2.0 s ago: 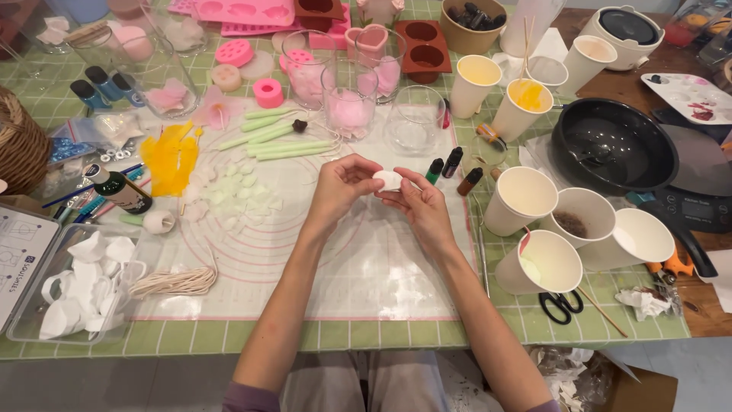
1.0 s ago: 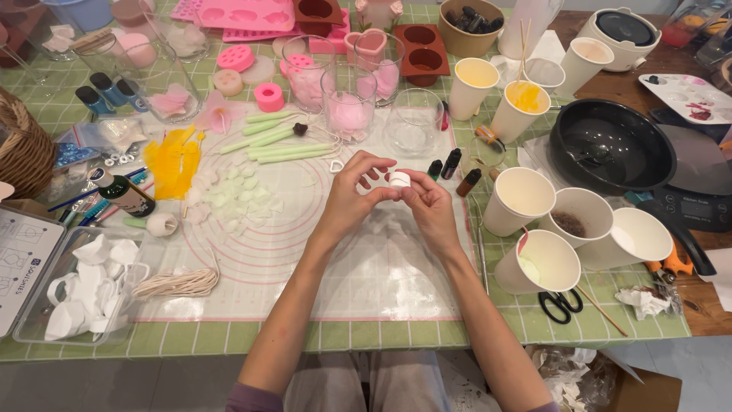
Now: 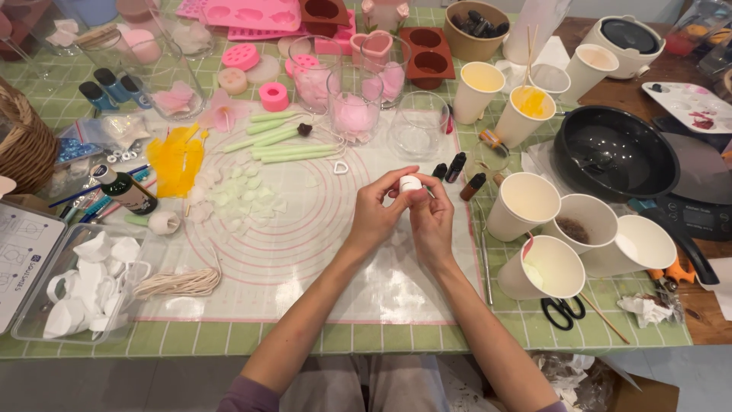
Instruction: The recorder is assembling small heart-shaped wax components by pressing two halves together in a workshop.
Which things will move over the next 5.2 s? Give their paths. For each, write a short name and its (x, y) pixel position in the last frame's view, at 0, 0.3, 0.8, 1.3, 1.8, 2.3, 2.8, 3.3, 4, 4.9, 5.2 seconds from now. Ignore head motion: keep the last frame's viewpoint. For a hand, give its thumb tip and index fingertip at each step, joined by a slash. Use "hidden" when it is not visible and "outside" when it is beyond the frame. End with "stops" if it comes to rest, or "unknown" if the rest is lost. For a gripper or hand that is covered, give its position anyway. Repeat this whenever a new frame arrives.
left hand: (418, 194)/(416, 170) (419, 199)/(417, 171) (404, 195)/(405, 187) (404, 194)/(404, 192) (405, 190)/(412, 185) (419, 197)/(408, 190) (410, 188)/(411, 182) (412, 196)/(409, 193) (412, 193)/(414, 190) (406, 184)/(385, 177) (400, 192)/(401, 175)
right hand: (418, 192)/(408, 177) (422, 192)/(410, 169) (406, 204)/(401, 164) (412, 195)/(399, 177) (415, 193)/(409, 160) (415, 191)/(403, 177) (424, 186)/(405, 159) (424, 189)/(403, 180) (424, 189)/(400, 179) (407, 189)/(407, 173) (418, 185)/(411, 174)

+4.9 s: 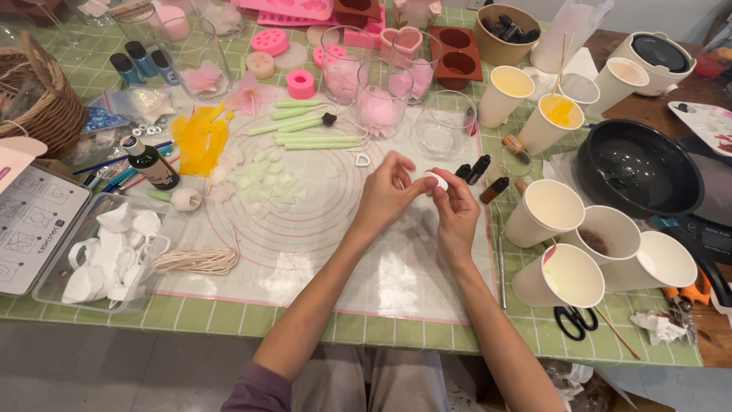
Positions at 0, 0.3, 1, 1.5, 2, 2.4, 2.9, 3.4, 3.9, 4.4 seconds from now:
white petal mold half (convex): (436, 180) (428, 180) (399, 180) (400, 183) hidden hidden hidden hidden hidden hidden
white petal mold half (concave): (439, 184) (435, 183) (438, 184) (435, 187) (433, 182) (427, 183) (426, 184) (426, 185) (427, 187) (410, 193)
thin pale wax petal: hidden hidden (436, 183) (431, 186) (342, 152) hidden hidden hidden hidden hidden
left hand: (434, 182)/(412, 173) (428, 188)/(430, 172) (427, 183)/(430, 178) (427, 189)/(428, 178) (341, 155)/(337, 152) (273, 164)/(274, 161) (325, 231)/(325, 220) (324, 246)/(322, 233) (331, 253)/(333, 235) (328, 232)/(327, 227)
right hand: (435, 187)/(436, 170) (444, 184)/(437, 171) (451, 183)/(441, 181) (444, 185)/(441, 187) (447, 182)/(433, 169) (439, 185)/(426, 169) (438, 186)/(426, 169) (440, 186)/(426, 171) (441, 187)/(428, 172) (425, 193)/(410, 181)

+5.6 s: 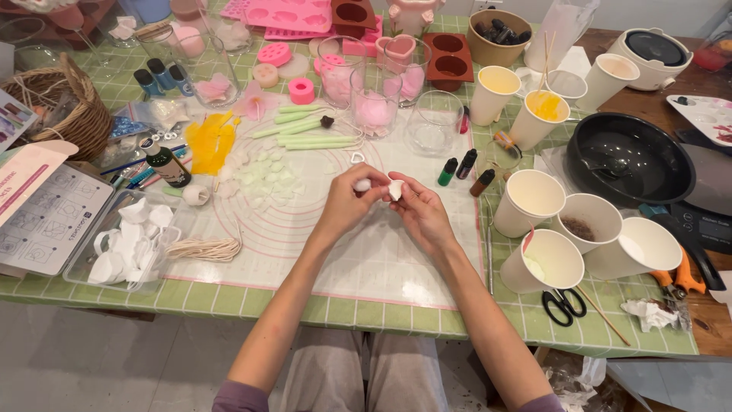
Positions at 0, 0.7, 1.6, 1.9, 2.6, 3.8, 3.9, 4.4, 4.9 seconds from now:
white petal mold half (convex): (363, 184) (365, 182) (381, 149) (400, 154) (412, 168) (420, 156) (417, 156) (424, 164) (420, 168)
white petal mold half (concave): (396, 190) (396, 189) (409, 172) (413, 166) (418, 169) (419, 165) (415, 163) (420, 171) (421, 173)
thin pale wax petal: (391, 187) (395, 185) (410, 170) (413, 164) hidden hidden hidden hidden hidden
left hand: (386, 190)/(386, 185) (387, 187)/(384, 183) (381, 146)/(391, 132) (403, 161)/(398, 148) (424, 182)/(411, 158) (420, 171)/(418, 154) (412, 164)/(419, 153) (421, 169)/(428, 155) (423, 172)/(421, 165)
right hand: (406, 185)/(390, 175) (399, 191)/(389, 174) (416, 176)/(411, 160) (424, 169)/(415, 153) (435, 166)/(416, 155) (424, 172)/(430, 145) (416, 176)/(427, 146) (417, 179)/(428, 153) (426, 174)/(420, 156)

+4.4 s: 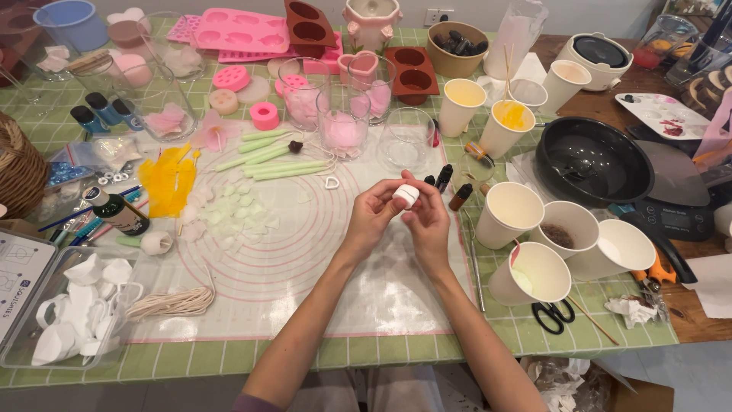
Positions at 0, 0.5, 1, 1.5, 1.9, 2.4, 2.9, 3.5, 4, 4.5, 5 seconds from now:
right hand: (403, 211)/(409, 181) (410, 202)/(400, 182) (423, 194)/(401, 186) (435, 200)/(407, 169) (403, 207)/(411, 166) (414, 199)/(404, 181) (420, 195)/(402, 177) (408, 206)/(394, 184) (424, 202)/(401, 176) (413, 199)/(397, 186) (421, 197)/(399, 188)

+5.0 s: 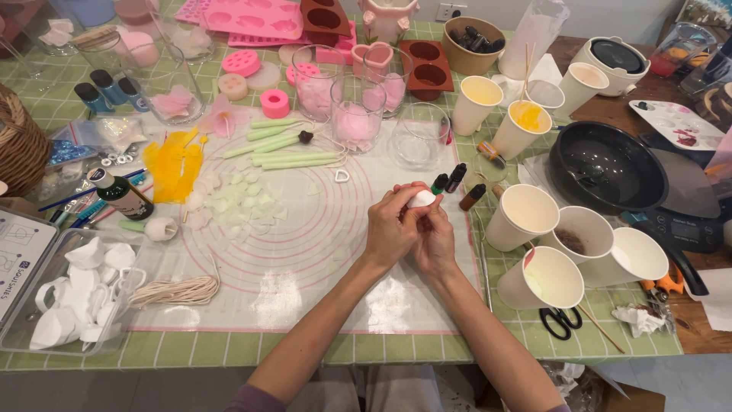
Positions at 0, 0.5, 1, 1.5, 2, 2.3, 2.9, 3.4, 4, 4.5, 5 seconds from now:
white petal mold half (convex): (422, 198) (422, 198) (421, 198) (406, 185) (400, 191) (370, 180) (373, 200) (373, 200) (370, 198) hidden hidden
white petal mold half (concave): (424, 203) (424, 202) (423, 203) (410, 190) (405, 195) (408, 195) (408, 199) (410, 199) (401, 201) (400, 192) (401, 191)
left hand: (419, 205)/(422, 190) (420, 205)/(423, 192) (421, 204)/(423, 188) (402, 182)/(407, 171) (401, 193)/(400, 182) (368, 173)/(377, 164) (397, 197)/(409, 186) (401, 200)/(403, 196) (392, 204)/(389, 201) (283, 177)/(280, 178) (271, 179)/(273, 175)
right hand: (434, 196)/(411, 185) (440, 196)/(409, 187) (437, 194)/(412, 183) (410, 198)/(411, 173) (404, 201)/(401, 184) (411, 201)/(403, 189) (411, 203)/(411, 198) (410, 202)/(410, 201) (399, 208)/(401, 200) (409, 196)/(396, 184) (411, 195)/(397, 186)

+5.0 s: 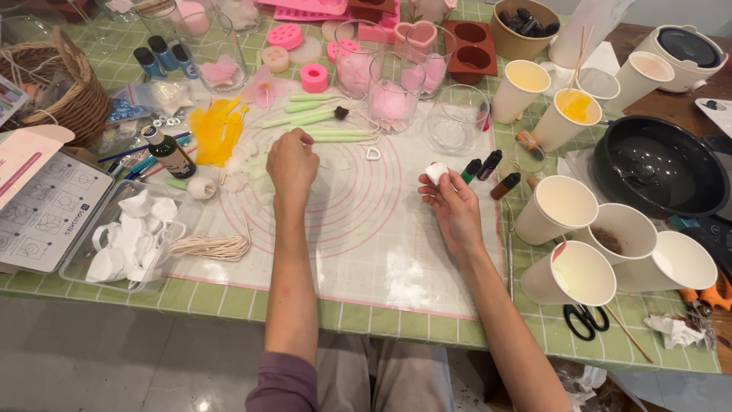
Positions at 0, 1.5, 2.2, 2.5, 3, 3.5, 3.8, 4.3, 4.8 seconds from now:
left hand: (307, 149)/(309, 145) (380, 203)/(374, 188) (377, 201)/(376, 190) (382, 198)/(379, 190) (419, 171)/(420, 173) (431, 175)/(425, 175) (430, 177)/(424, 174) (433, 185)/(424, 181) (409, 170)/(419, 158)

